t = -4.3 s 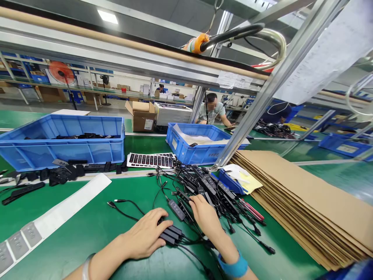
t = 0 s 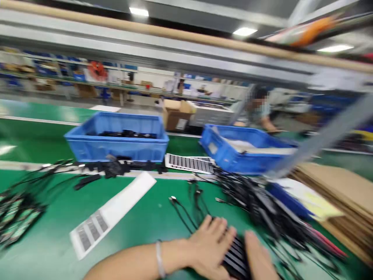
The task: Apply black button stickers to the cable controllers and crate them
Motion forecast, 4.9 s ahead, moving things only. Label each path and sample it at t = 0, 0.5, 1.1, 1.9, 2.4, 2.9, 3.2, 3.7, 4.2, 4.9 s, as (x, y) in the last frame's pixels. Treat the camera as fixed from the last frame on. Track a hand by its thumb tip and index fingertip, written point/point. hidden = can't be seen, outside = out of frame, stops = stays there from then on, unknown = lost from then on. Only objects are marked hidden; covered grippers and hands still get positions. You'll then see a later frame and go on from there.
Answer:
bundle of black cable controllers: (236, 258) (237, 255) (267, 254) hidden hidden outside hidden hidden hidden hidden
bundle of black cable controllers: hidden hidden hidden hidden hidden hidden hidden (253, 238) (247, 241) (242, 244)
left hand: (225, 274)/(230, 230) (237, 227)/(229, 206) (240, 246)/(240, 253) outside unknown
right hand: (222, 265)/(233, 230) outside/(232, 228) (281, 263)/(238, 229) unknown

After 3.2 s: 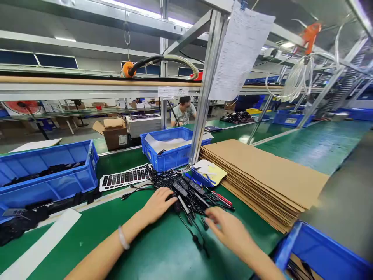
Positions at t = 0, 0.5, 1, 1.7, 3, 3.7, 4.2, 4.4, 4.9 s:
bundle of black cable controllers: hidden (159, 231) (156, 236) (153, 242) (153, 245) (154, 241) (154, 238) (153, 241) (163, 228)
left hand: (169, 202)/(179, 200) (155, 240)/(160, 227) (152, 243)/(156, 233) (147, 252)/(156, 234) (148, 262)/(158, 224) (148, 261)/(161, 228) (149, 263)/(154, 214) (150, 264)/(153, 215) (130, 211)/(137, 203)
right hand: (208, 218)/(206, 217) (174, 225)/(165, 214) (178, 202)/(176, 196) (174, 223)/(172, 216) (158, 225)/(151, 226) (180, 212)/(175, 210) (167, 223)/(162, 216) (148, 273)/(159, 220) (163, 230)/(156, 220)

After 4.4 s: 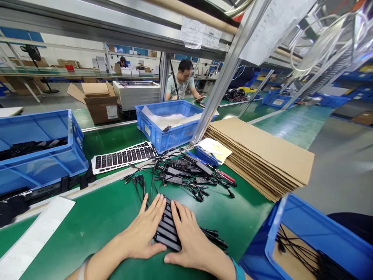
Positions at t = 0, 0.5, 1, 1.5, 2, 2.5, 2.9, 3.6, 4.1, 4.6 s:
bundle of black cable controllers: (167, 226) (185, 220) outside outside outside hidden hidden hidden hidden hidden
bundle of black cable controllers: hidden hidden hidden hidden hidden (179, 179) (172, 209) (170, 219) stops
left hand: (165, 247)/(167, 201) (144, 204)/(148, 191) (212, 206)/(233, 212) (335, 258)/(323, 242) unknown
right hand: (165, 255)/(169, 203) (185, 219)/(170, 205) (295, 256)/outside outside outside (255, 210)/(247, 200) (178, 178)/(178, 175) (202, 169)/(199, 166) (177, 186)/(176, 188) (179, 217)/(168, 203)

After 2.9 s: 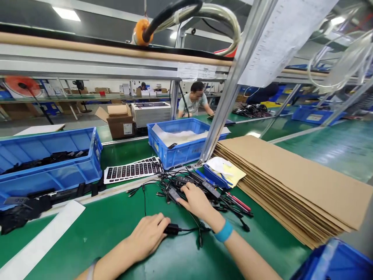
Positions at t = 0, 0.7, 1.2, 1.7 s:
bundle of black cable controllers: (170, 229) (166, 240) stops
left hand: (166, 233)/(171, 225) (158, 248)/(170, 235) (157, 252)/(168, 243) (154, 251)/(167, 243)
right hand: (180, 196)/(181, 194) (206, 189)/(204, 186) (177, 205)/(177, 207) (177, 240)/(167, 222)

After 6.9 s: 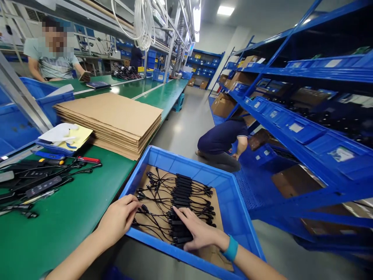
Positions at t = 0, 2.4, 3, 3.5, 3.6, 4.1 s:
left hand: (136, 206)/(142, 208) (62, 219)/(69, 203) (64, 220)/(69, 209) (64, 219)/(71, 209) (65, 218)/(72, 209) (66, 212)/(76, 208)
right hand: (188, 247)/(173, 209) (205, 233)/(193, 227) (203, 239)/(194, 232) (197, 226)/(191, 212) (198, 226)/(191, 213) (199, 224)/(194, 216)

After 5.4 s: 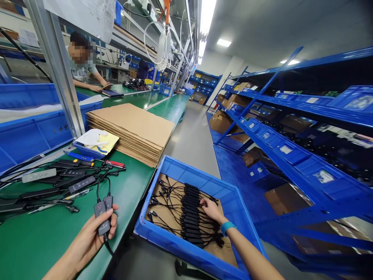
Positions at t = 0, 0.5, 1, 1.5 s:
right hand: (198, 204)/(199, 202) (197, 199)/(197, 195) (157, 145)/(157, 141) (147, 139)/(148, 139)

